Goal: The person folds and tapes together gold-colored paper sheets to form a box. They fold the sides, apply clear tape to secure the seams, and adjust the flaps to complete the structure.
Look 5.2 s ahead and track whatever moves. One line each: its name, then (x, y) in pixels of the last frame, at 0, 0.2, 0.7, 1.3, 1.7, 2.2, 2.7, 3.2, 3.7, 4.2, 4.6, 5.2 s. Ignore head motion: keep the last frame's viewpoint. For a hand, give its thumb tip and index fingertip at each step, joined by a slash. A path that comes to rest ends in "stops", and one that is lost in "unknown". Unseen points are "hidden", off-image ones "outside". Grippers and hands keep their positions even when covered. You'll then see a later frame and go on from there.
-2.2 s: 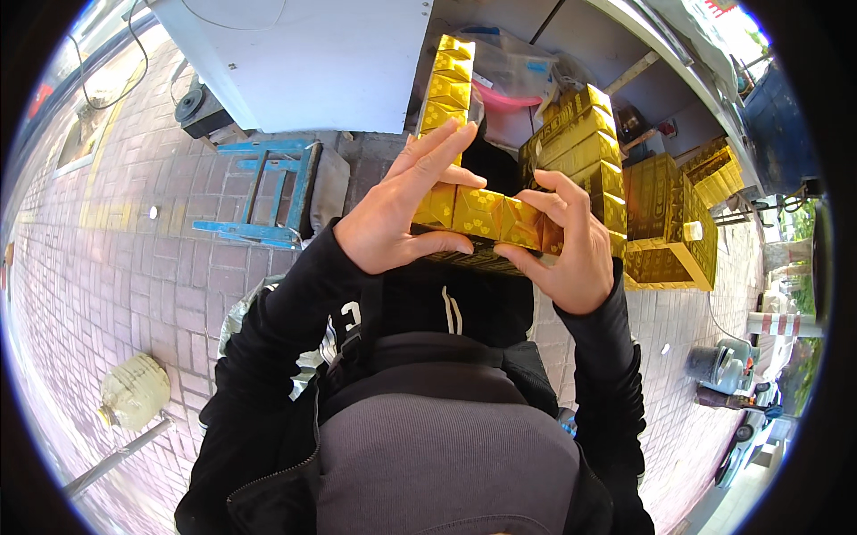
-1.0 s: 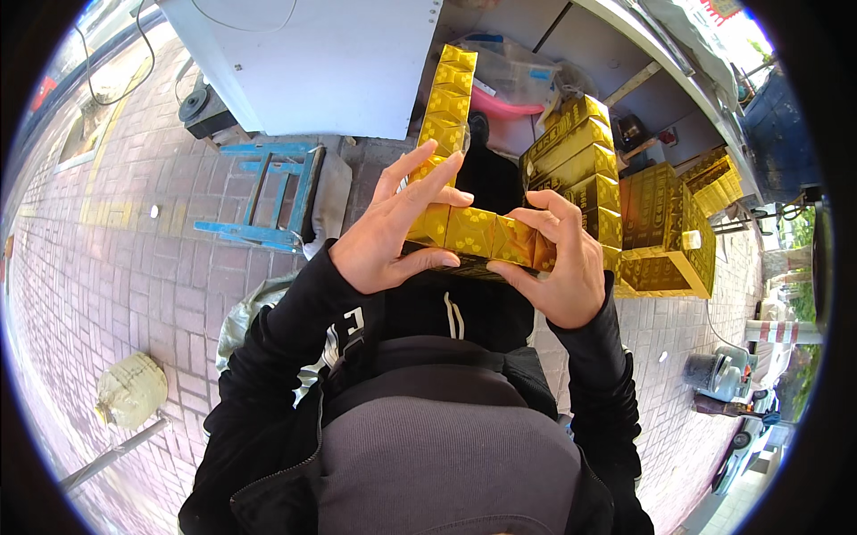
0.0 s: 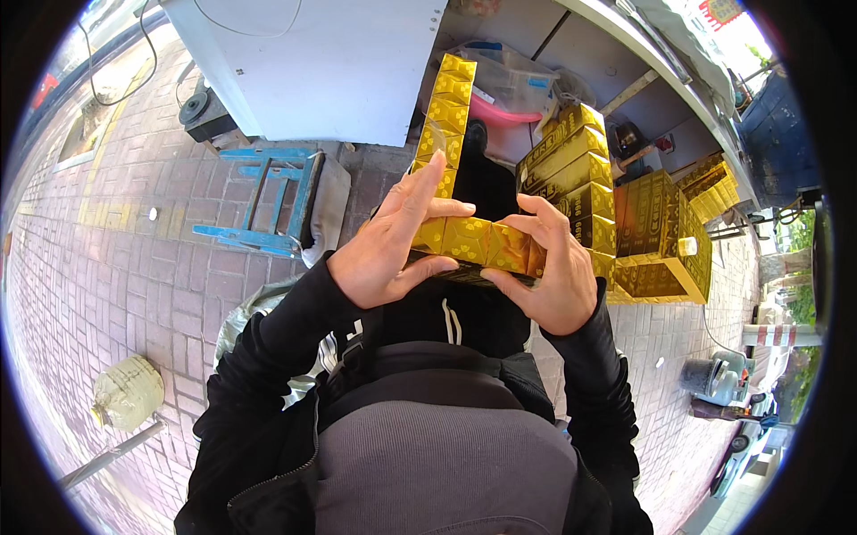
three-sided gold paper box: (495, 243) (481, 240) (443, 234) (440, 231) (441, 207) (434, 202) (447, 227) (479, 240) (487, 250) (494, 251) stops
strip of clear tape: (437, 136) (436, 137) hidden hidden hidden hidden hidden hidden hidden (453, 119) stops
left hand: (451, 265)/(436, 149) (450, 263)/(439, 150) (444, 268)/(457, 155) (451, 294)/(464, 152) (459, 293)/(469, 146) (477, 280)/(462, 140) (469, 257)/(469, 146) (445, 260)/(453, 154) (446, 256)/(442, 154) (438, 237)/(460, 141) (440, 247)/(478, 152) (445, 241)/(459, 142)
right hand: (491, 273)/(518, 212) (488, 291)/(496, 256) (476, 280)/(473, 265) (483, 286)/(477, 271) (476, 277)/(470, 249) (484, 268)/(470, 228) (483, 270)/(475, 226) (492, 271)/(508, 214) (485, 275)/(502, 220) (507, 205)/(527, 147) (513, 214)/(507, 175) (504, 209)/(511, 202)

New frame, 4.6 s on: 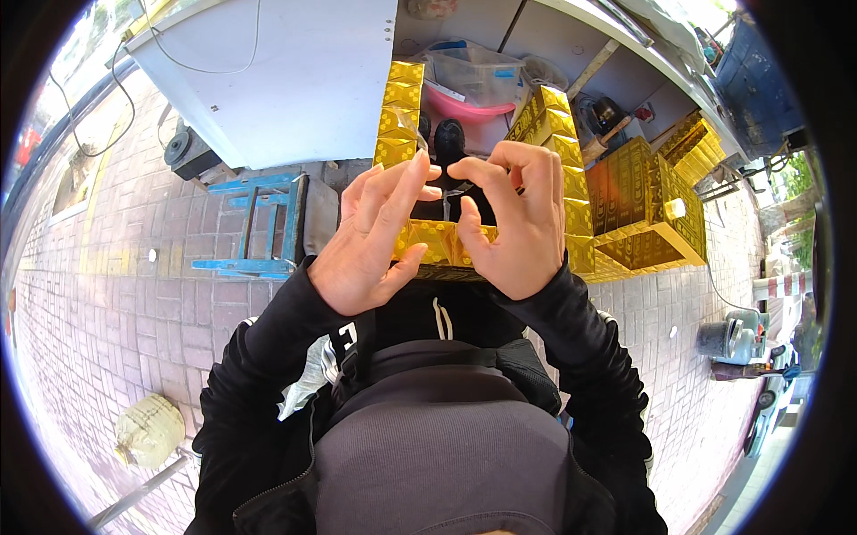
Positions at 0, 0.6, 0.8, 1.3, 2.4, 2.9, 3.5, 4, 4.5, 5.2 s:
three-sided gold paper box: (453, 245) (453, 245) (456, 241) (451, 240) (464, 242) (455, 240) (463, 240) (469, 239) stops
strip of clear tape: (449, 191) (446, 192) (448, 195) (411, 249) (422, 241) hidden hidden hidden hidden hidden
strip of clear tape: (400, 126) (398, 129) (378, 140) (364, 146) (368, 147) (368, 135) (381, 136) (448, 204) (520, 218) (643, 127)
left hand: (412, 247)/(423, 152) (416, 241)/(403, 146) (426, 255)/(376, 150) (435, 274)/(371, 161) (422, 258)/(372, 161) (416, 246)/(366, 149) (428, 272)/(384, 151) (389, 261)/(418, 208) (412, 267)/(397, 166) (414, 244)/(389, 179)
right hand: (476, 205)/(460, 168) (465, 201)/(469, 193) (470, 208)/(464, 206) (452, 256)/(419, 242) (435, 284)/(439, 241) (454, 263)/(451, 218) (477, 274)/(428, 245) (486, 241)/(472, 205) (530, 229)/(537, 212) (569, 187)/(634, 141)

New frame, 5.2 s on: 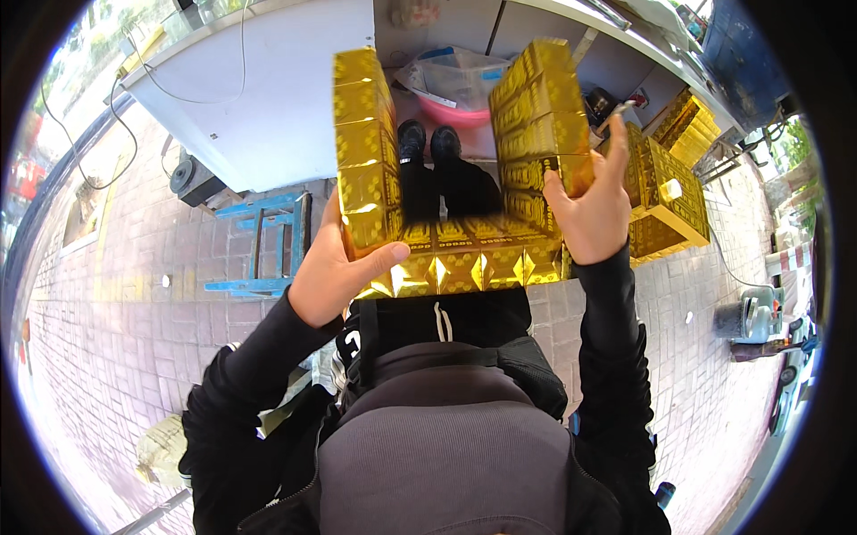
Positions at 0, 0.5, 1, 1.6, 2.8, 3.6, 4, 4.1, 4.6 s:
three-sided gold paper box: (462, 241) (470, 144) (481, 146) (469, 198) (455, 252) stops
strip of clear tape: (620, 110) hidden hidden hidden (558, 323) (524, 283) stops
left hand: (401, 249)/(377, 191) (303, 164)/(295, 130) (372, 160)/(353, 61) (490, 222)/(553, 149) (498, 290)/(517, 232) (494, 294)/(520, 227) (494, 291)/(515, 255) (495, 291)/(516, 257) (502, 294)/(528, 271)
right hand: (553, 179)/(612, 125) (592, 176)/(622, 162) (512, 186)/(508, 185) (533, 201)/(536, 199) (554, 341)/(533, 303) (544, 342)/(513, 289) (549, 335)/(512, 291) stops

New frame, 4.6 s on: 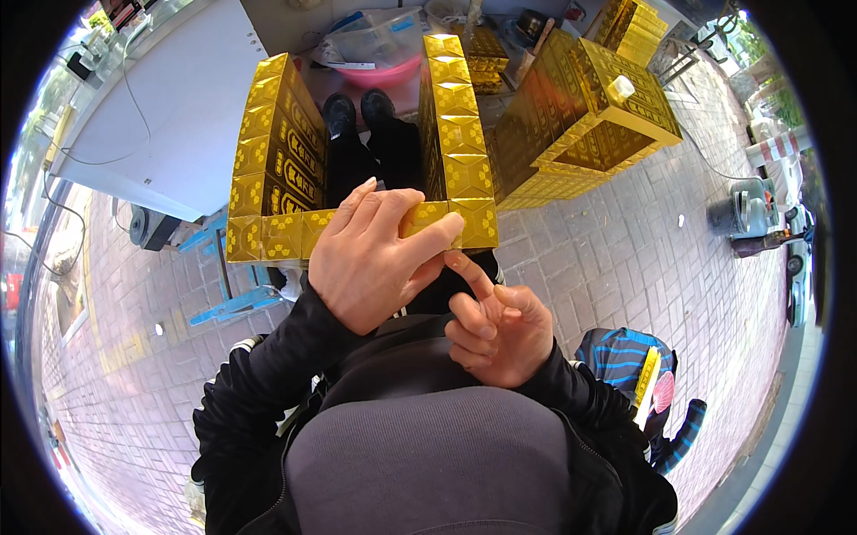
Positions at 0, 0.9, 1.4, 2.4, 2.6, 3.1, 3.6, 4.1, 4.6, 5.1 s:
roll of clear tape: (620, 88) (620, 88) (620, 88) (620, 88) (620, 88) (620, 88) (620, 90) (624, 67) (628, 93) (566, 164)
left hand: (434, 255)/(451, 222) (434, 264)/(440, 228) (432, 251)/(449, 194) (442, 261)/(441, 230) (440, 257)/(446, 243) (436, 259)/(446, 248) (434, 255)/(445, 249) (426, 287)/(458, 230) (78, 146)/(110, 140) (104, 251)/(90, 192)
right hand: (502, 287)/(446, 254) (524, 245)/(524, 201) (482, 285)/(502, 197) (475, 280)/(505, 199) (471, 282)/(502, 200) (509, 237)/(531, 162) (628, 98)/(636, 79) (624, 78)/(637, 60) (635, 115)/(653, 81) (603, 180)/(596, 116)

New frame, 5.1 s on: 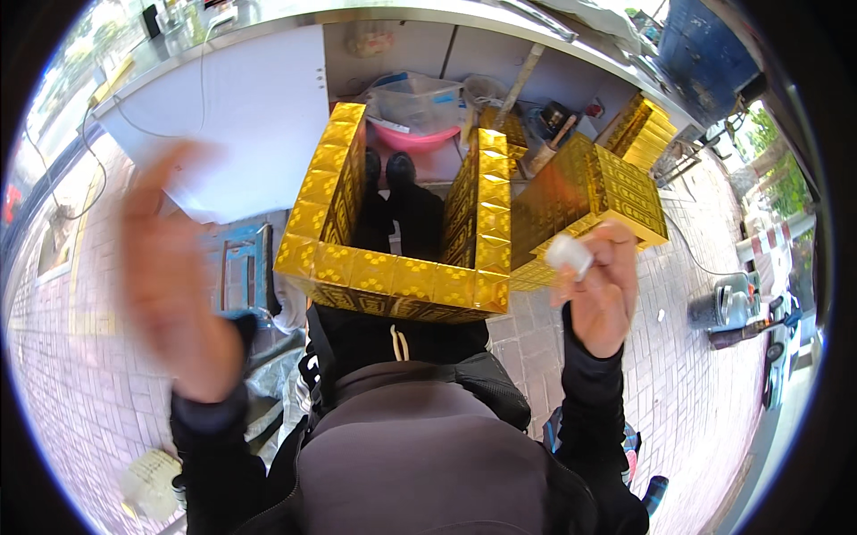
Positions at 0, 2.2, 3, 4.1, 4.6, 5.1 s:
roll of clear tape: (569, 255) (533, 312) (503, 297) (603, 475) (592, 364) (551, 337)
left hand: (214, 218)/(215, 159) (62, 123)/(113, 70) (479, 301)/(471, 284) outside (465, 511)/(481, 507) (437, 384)/(457, 308)
right hand: (594, 270)/(597, 222) (551, 301)/(539, 268) (521, 312)/(524, 269) (578, 529)/(605, 515) (554, 343)/(581, 339) (545, 376)/(542, 347)

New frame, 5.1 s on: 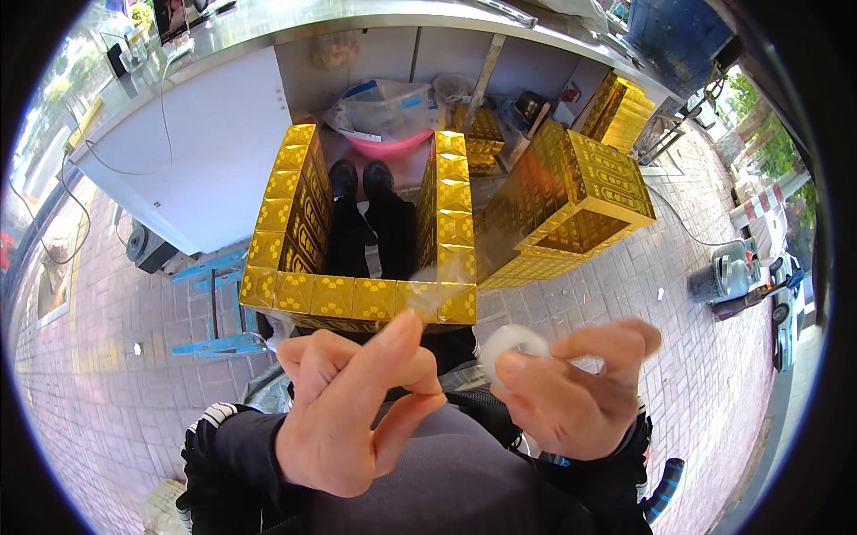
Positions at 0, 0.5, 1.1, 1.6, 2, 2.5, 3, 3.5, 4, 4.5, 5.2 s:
roll of clear tape: (513, 353) (622, 508) (697, 456) (605, 181) stops
strip of clear tape: (439, 288) hidden hidden hidden (402, 163) (525, 262) (510, 269) (431, 306) (395, 253) (435, 226) (428, 228)
strip of clear tape: hidden hidden hidden hidden (466, 298) (434, 389) (442, 395) (452, 402) (422, 380) (420, 338) (427, 334)
right hand: (514, 392)/(501, 366) outside (697, 456)/(721, 434) (602, 170)/(615, 152) (488, 293)/(479, 266) (443, 398)/(435, 384) (430, 378)/(420, 363) (463, 422)/(464, 411) (431, 382)/(434, 375) (433, 359)/(431, 347) (438, 357)/(433, 339)

